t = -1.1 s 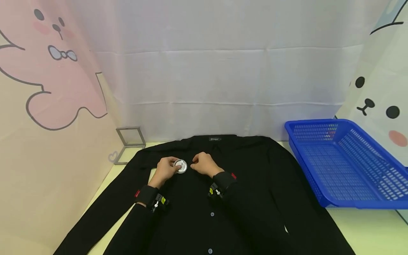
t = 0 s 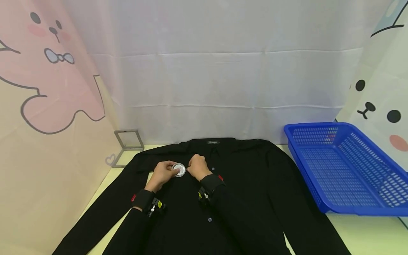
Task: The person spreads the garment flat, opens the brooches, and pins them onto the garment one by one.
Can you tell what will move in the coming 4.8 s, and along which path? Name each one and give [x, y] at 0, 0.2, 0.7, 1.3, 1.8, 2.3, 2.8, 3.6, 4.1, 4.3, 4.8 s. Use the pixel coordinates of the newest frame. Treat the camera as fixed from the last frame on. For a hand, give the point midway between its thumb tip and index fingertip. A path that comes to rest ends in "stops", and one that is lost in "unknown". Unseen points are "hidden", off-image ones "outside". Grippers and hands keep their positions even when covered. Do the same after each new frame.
round pink brooch: [178, 170] [178, 170] [178, 169] [179, 167] [181, 164] [183, 164] stops
left hand: [178, 168] [178, 168] [178, 167] [181, 165] [184, 166] [185, 163] stops

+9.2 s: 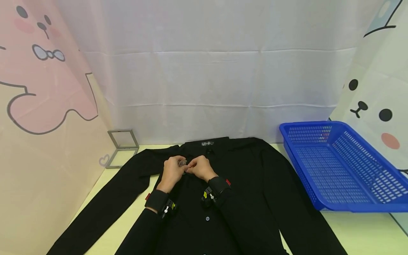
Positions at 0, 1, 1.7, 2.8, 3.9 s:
round pink brooch: [182, 164] [182, 164] [183, 164] [187, 168] [188, 171]
left hand: [186, 163] [186, 162] [187, 162] [190, 168] [187, 175]
right hand: [186, 170] [186, 170] [186, 170] [189, 169] [193, 162]

